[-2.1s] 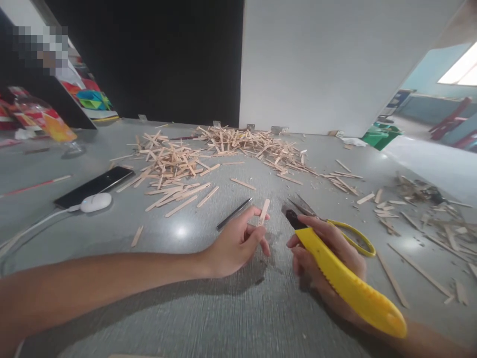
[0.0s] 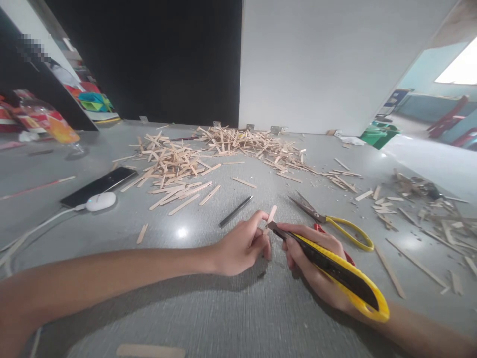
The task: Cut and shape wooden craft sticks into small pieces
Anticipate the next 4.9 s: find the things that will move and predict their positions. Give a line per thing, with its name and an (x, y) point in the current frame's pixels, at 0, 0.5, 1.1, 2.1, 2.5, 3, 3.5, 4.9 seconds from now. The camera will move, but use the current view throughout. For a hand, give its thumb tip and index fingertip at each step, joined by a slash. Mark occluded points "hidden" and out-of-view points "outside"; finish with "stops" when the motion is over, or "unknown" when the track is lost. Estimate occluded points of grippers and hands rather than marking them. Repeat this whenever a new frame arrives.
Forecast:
yellow and black utility knife: (326, 264) (311, 275) (319, 265) (323, 234) (325, 236) (322, 228) (326, 226) (342, 245)
wooden craft stick: (269, 222) (266, 219) (265, 218) (264, 214) (264, 214) (265, 216) (267, 218) (278, 235)
left hand: (276, 241)/(273, 232) (276, 228)/(269, 227) (274, 220)/(279, 221) (273, 216)/(278, 214) (273, 219)/(279, 212) (272, 219)/(280, 216) (275, 223)/(285, 215) (274, 240)/(284, 240)
right hand: (287, 238)/(276, 232) (279, 251)/(273, 239) (282, 245)/(277, 228) (291, 225)/(281, 207) (292, 223)/(279, 208) (293, 220)/(279, 211) (295, 216)/(281, 217) (294, 222)/(294, 221)

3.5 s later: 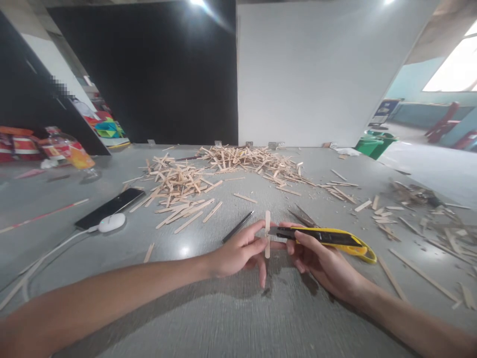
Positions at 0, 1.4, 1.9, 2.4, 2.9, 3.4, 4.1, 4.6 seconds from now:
yellow and black utility knife: (323, 240) (339, 258) (335, 257) (335, 259) (335, 257) (333, 262) (339, 265) (345, 274)
wooden craft stick: (268, 234) (280, 250) (279, 253) (281, 256) (280, 255) (281, 259) (277, 256) (271, 228)
left hand: (275, 238)/(285, 230) (275, 255)/(286, 255) (274, 261)/(279, 263) (277, 276)/(273, 269) (276, 269)/(278, 267) (274, 272)/(275, 275) (279, 271)/(276, 266) (272, 239)/(272, 244)
right hand: (294, 231)/(281, 232) (293, 237)/(293, 236) (290, 239)/(290, 237) (289, 244)/(290, 241) (290, 240)/(290, 240) (287, 250)/(289, 247) (294, 242)/(295, 242) (310, 250)/(297, 230)

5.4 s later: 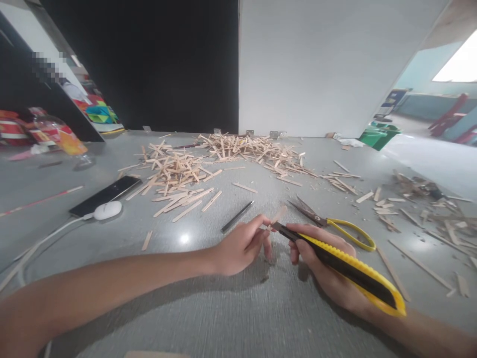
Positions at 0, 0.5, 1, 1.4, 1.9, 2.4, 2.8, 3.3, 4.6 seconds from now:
yellow and black utility knife: (337, 263) (334, 246) (341, 250) (331, 259) (327, 259) (324, 261) (321, 264) (320, 265) (319, 245)
wooden craft stick: (274, 220) (273, 220) (269, 229) (273, 239) (275, 244) (275, 244) (275, 246) (276, 247) (276, 239)
left hand: (273, 232)/(275, 236) (272, 232)/(274, 233) (273, 236)/(281, 236) (273, 241)/(282, 243) (272, 242)/(275, 244) (270, 244)/(275, 243) (270, 246)/(273, 249) (269, 247)/(275, 257) (265, 250)/(266, 263)
right hand: (296, 239)/(285, 232) (297, 226)/(284, 223) (304, 224)/(297, 213) (290, 232)/(284, 228) (285, 235)/(278, 231) (282, 240)/(276, 235) (281, 243)/(274, 240) (280, 247)/(273, 243) (282, 234)/(278, 230)

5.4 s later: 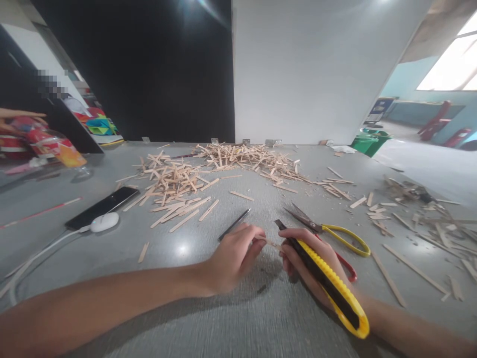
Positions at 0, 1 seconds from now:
yellow and black utility knife: (322, 276) (275, 268)
wooden craft stick: (271, 243) (271, 193)
left hand: (263, 242)/(265, 244) (257, 194)/(259, 204)
right hand: (283, 247)/(277, 239) (293, 246)/(277, 225)

